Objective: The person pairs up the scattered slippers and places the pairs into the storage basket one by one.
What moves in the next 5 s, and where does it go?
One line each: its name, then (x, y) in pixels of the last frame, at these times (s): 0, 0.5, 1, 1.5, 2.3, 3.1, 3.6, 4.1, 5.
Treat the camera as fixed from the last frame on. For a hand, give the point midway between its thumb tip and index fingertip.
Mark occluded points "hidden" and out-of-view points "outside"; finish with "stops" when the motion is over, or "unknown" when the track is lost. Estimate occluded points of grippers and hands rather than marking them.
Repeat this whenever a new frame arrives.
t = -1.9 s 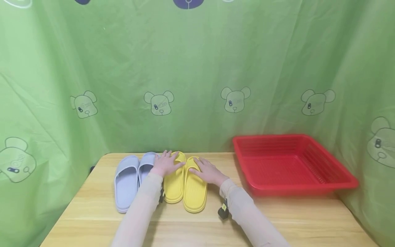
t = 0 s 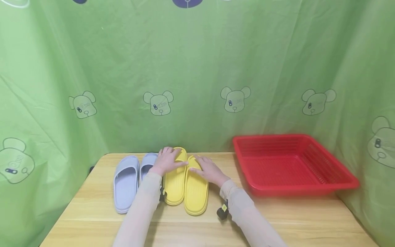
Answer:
yellow slipper: (175, 177) (175, 176) (174, 175) (173, 174) (172, 173) (173, 172) (170, 169) (164, 164) (156, 157)
yellow slipper: (196, 185) (197, 184) (198, 183) (199, 181) (200, 180) (202, 181) (204, 177) (206, 171) (209, 159)
left hand: (194, 155) (193, 154) (190, 154) (186, 155) (185, 158) (184, 158) (178, 154) (169, 150) (158, 148)
right hand: (202, 161) (203, 160) (205, 159) (206, 159) (209, 161) (214, 164) (217, 160) (222, 156) (230, 148)

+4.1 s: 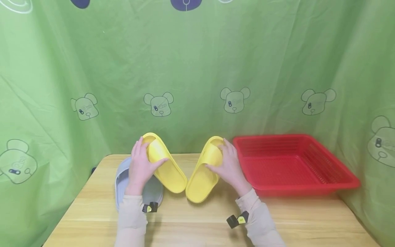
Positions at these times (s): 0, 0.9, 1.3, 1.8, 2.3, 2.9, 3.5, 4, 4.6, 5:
yellow slipper: (164, 164) (157, 157) (157, 155) (164, 154) (171, 154) (172, 155) (169, 154) (161, 155) stops
yellow slipper: (206, 171) (209, 159) (209, 155) (210, 153) (209, 152) (206, 153) (201, 152) (193, 150) (191, 152) (190, 153)
left hand: (169, 151) (158, 149) (157, 149) (163, 151) (172, 153) (173, 153) (170, 153) (163, 153) stops
right hand: (221, 156) (230, 148) (231, 148) (230, 147) (229, 149) (225, 151) (220, 154) (216, 152) stops

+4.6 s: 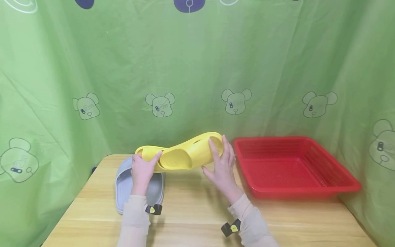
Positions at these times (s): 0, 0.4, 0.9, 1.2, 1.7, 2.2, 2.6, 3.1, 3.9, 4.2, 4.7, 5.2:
yellow slipper: (192, 153) (191, 154) (189, 158) (190, 158) (191, 159) (192, 161) (192, 161) (194, 160) (194, 161) (194, 160) (190, 163) (186, 163)
right hand: (215, 154) (215, 154) (215, 157) (214, 158) (215, 159) (213, 160) (213, 160) (214, 158) (214, 159) (213, 159) (209, 161) (206, 164)

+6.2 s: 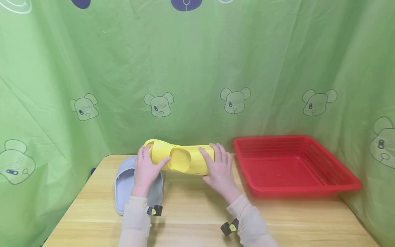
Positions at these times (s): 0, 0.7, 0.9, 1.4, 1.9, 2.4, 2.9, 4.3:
yellow slipper: (172, 156) (175, 156) (176, 158) (176, 161) (177, 161) (177, 159) (179, 161) (182, 161)
yellow slipper: (191, 160) (197, 158) (198, 158) (199, 160) (199, 159) stops
left hand: (171, 150) (174, 157) (174, 158) (173, 160) (174, 160) (174, 159) (176, 160) (180, 161)
right hand: (212, 162) (218, 159) (219, 159) (219, 160) (219, 160) (218, 159) (218, 160) (221, 160)

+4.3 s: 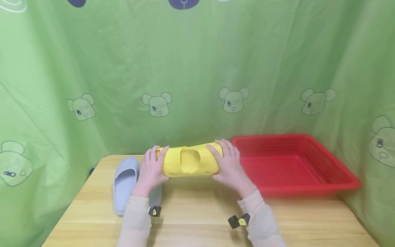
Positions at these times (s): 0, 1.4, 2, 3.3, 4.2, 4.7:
yellow slipper: (181, 161) (183, 161) (184, 160) (196, 157) (213, 150) (223, 147)
yellow slipper: (201, 159) (202, 159) (205, 157) (217, 154) (235, 150) (248, 148)
left hand: (178, 161) (179, 161) (180, 161) (188, 158) (192, 157) (198, 159)
right hand: (220, 160) (220, 159) (220, 156) (231, 154) (249, 150) (260, 148)

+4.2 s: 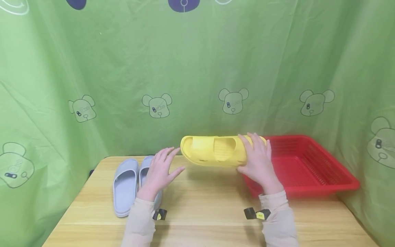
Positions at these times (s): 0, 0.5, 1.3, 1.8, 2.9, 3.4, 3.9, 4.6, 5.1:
yellow slipper: (212, 151) (223, 148) (234, 146) (241, 147) (257, 145) (264, 145) (267, 144) (266, 144) (268, 146)
yellow slipper: (235, 150) (247, 149) (258, 148) (266, 147) (285, 143) (293, 142) stops
left hand: (192, 157) (198, 160) (215, 168) (226, 174) (247, 185) (253, 185) (258, 185) (265, 180) (267, 179)
right hand: (249, 151) (260, 149) (271, 148) (279, 147) (298, 142) (305, 142) stops

